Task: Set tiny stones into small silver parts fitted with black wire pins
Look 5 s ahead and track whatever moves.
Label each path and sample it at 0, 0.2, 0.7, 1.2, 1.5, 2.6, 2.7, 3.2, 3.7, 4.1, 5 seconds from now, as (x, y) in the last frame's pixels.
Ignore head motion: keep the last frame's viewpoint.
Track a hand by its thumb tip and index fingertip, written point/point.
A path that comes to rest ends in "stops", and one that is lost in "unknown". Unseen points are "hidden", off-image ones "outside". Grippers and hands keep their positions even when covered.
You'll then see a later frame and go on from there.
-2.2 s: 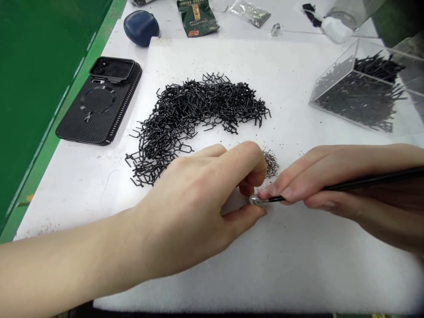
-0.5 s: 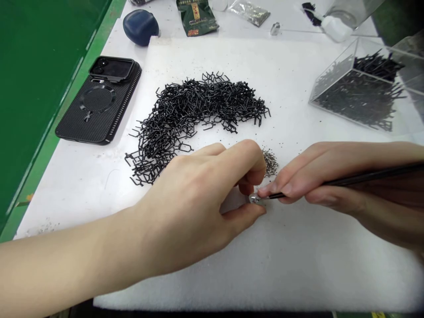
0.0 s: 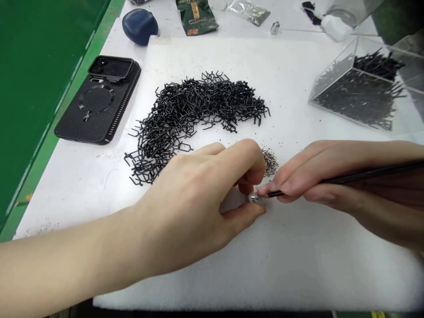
black tweezers: (348, 178) (347, 179) (349, 179) (348, 178) (347, 180) (341, 185) (341, 183) (342, 183) (365, 164) (377, 171) (369, 171)
left hand: (243, 187)/(246, 189) (242, 188)/(246, 189) (241, 188)/(246, 188) (243, 188)/(247, 188) (243, 187)/(248, 189) (246, 192)/(248, 189) (246, 193)/(249, 188) (247, 189)/(249, 189) (245, 187)/(258, 189) (250, 193)/(243, 203) (240, 196)/(254, 203)
right hand: (284, 199)/(285, 203) (285, 198)/(282, 201) (286, 201)/(286, 203) (287, 201)/(283, 204) (285, 203)/(283, 201) (296, 196)/(285, 203) (298, 193)/(286, 202) (290, 200)/(280, 204) (297, 182)/(296, 185) (285, 199)/(288, 204) (287, 193)/(288, 196)

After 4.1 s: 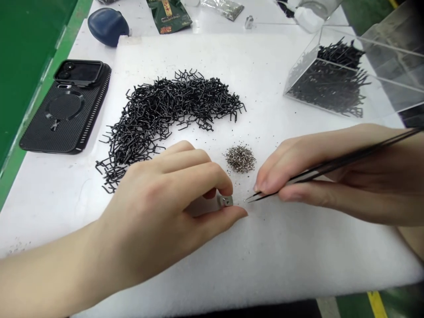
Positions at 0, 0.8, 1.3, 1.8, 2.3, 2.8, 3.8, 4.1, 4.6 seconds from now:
black tweezers: (338, 163) (327, 163) (317, 176) (309, 178) (313, 177) hidden hidden hidden hidden
small silver part: (226, 201) (227, 201) (228, 204) (230, 203) (231, 202) (229, 202) (216, 181) (216, 177) (211, 157)
black forked wire pin: hidden hidden hidden hidden hidden hidden hidden (221, 105) (238, 94)
left hand: (228, 193)/(222, 203) (218, 197)/(232, 203) (222, 198)/(230, 207) (225, 200)/(230, 205) (223, 201)/(230, 205) (228, 203)/(231, 206) (219, 196)/(228, 182) (218, 196)/(219, 181) (229, 175)/(223, 156)
right hand: (259, 197)/(262, 201) (257, 192)/(258, 195) (251, 209)/(252, 208) (255, 205)/(252, 205) (255, 208)/(248, 205) (317, 129)/(304, 132) (214, 112)/(217, 100) (209, 108)/(214, 97) (229, 88)/(222, 95)

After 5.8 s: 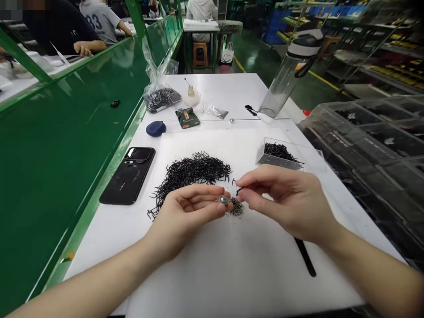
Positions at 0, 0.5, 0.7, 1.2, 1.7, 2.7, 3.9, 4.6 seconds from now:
small silver part: (224, 201) (223, 198) (223, 199) (222, 199) (223, 200) (225, 209) (226, 205) (232, 225)
black forked wire pin: (238, 191) (234, 194) (241, 193) (234, 199) (234, 200) (236, 209) (236, 205) (251, 179)
left hand: (240, 209)/(224, 193) (242, 206)/(227, 193) (240, 204)/(227, 192) (242, 205)/(226, 194) (240, 207)/(226, 194) (243, 220)/(225, 204) (244, 220)/(225, 202) (239, 249)/(248, 261)
right hand: (235, 193)/(234, 190) (240, 196)/(237, 202) (243, 195)/(240, 202) (238, 201)/(239, 199) (237, 200)/(243, 197) (240, 208)/(241, 211) (234, 205)/(242, 202) (246, 177)/(262, 171)

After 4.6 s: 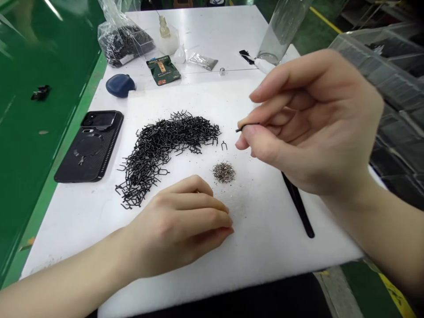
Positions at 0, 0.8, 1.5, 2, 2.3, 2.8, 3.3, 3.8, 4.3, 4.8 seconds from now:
black tweezers: (295, 196) (295, 196) (295, 196) (295, 196) (295, 196) (308, 180) hidden (241, 199) (243, 191) (231, 198)
small silver part: (214, 194) (224, 213) (224, 213) (224, 213) (224, 213) (224, 215) (185, 150) hidden hidden hidden
black forked wire pin: (240, 130) (226, 143) (233, 133) (299, 68) hidden hidden hidden hidden hidden hidden
left hand: (227, 220)/(236, 233) (212, 214)/(243, 153) (195, 185)/(228, 138) (208, 192)/(225, 194) (208, 199)/(226, 199) (214, 213)/(224, 216) (196, 156)/(189, 147) (194, 163)/(166, 129) (199, 156)/(182, 143) (195, 152)/(177, 145)
right hand: (234, 131)/(257, 110) (221, 151)/(240, 116) (225, 148)/(247, 128) (296, 74)/(305, 68) (307, 69)/(301, 80) (280, 175)/(286, 162) (260, 83)/(260, 116) (244, 210)/(232, 211) (236, 209)/(236, 203) (229, 209)/(228, 205)

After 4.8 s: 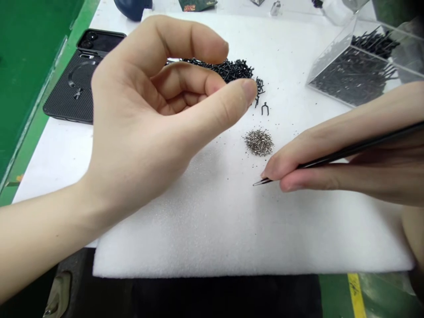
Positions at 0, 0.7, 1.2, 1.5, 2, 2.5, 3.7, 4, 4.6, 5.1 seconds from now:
black tweezers: (344, 153) (299, 171) (299, 170) (299, 168) (299, 165) (300, 166) (377, 113) hidden (343, 134) (352, 137)
small silver part: hidden (239, 88) (244, 97) (244, 100) (246, 101) (245, 104) (256, 145) (252, 181) stops
left hand: (240, 94)/(225, 63) (257, 90)/(235, 73) (262, 115)/(245, 88) (259, 116)/(243, 94) (245, 132)/(250, 99) (263, 113)/(246, 95) (268, 156)/(255, 133) (240, 177)/(248, 179) (239, 181)/(238, 169) (262, 177)/(243, 198)
right hand: (268, 183)/(265, 179) (249, 186)/(249, 174) (245, 188)/(245, 171) (244, 185)/(245, 174) (241, 187)/(245, 176) (244, 185)/(245, 177) unknown

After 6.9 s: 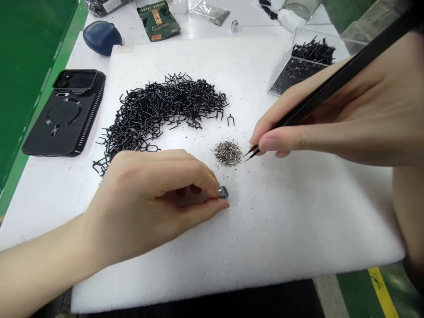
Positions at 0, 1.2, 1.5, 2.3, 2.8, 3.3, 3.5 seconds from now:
black tweezers: hidden hidden (312, 105) (313, 102) (288, 137) (287, 141) (287, 140)
left hand: (215, 192)/(209, 205) (212, 193)/(195, 209) (211, 193)/(196, 211) (211, 192)/(203, 200) stops

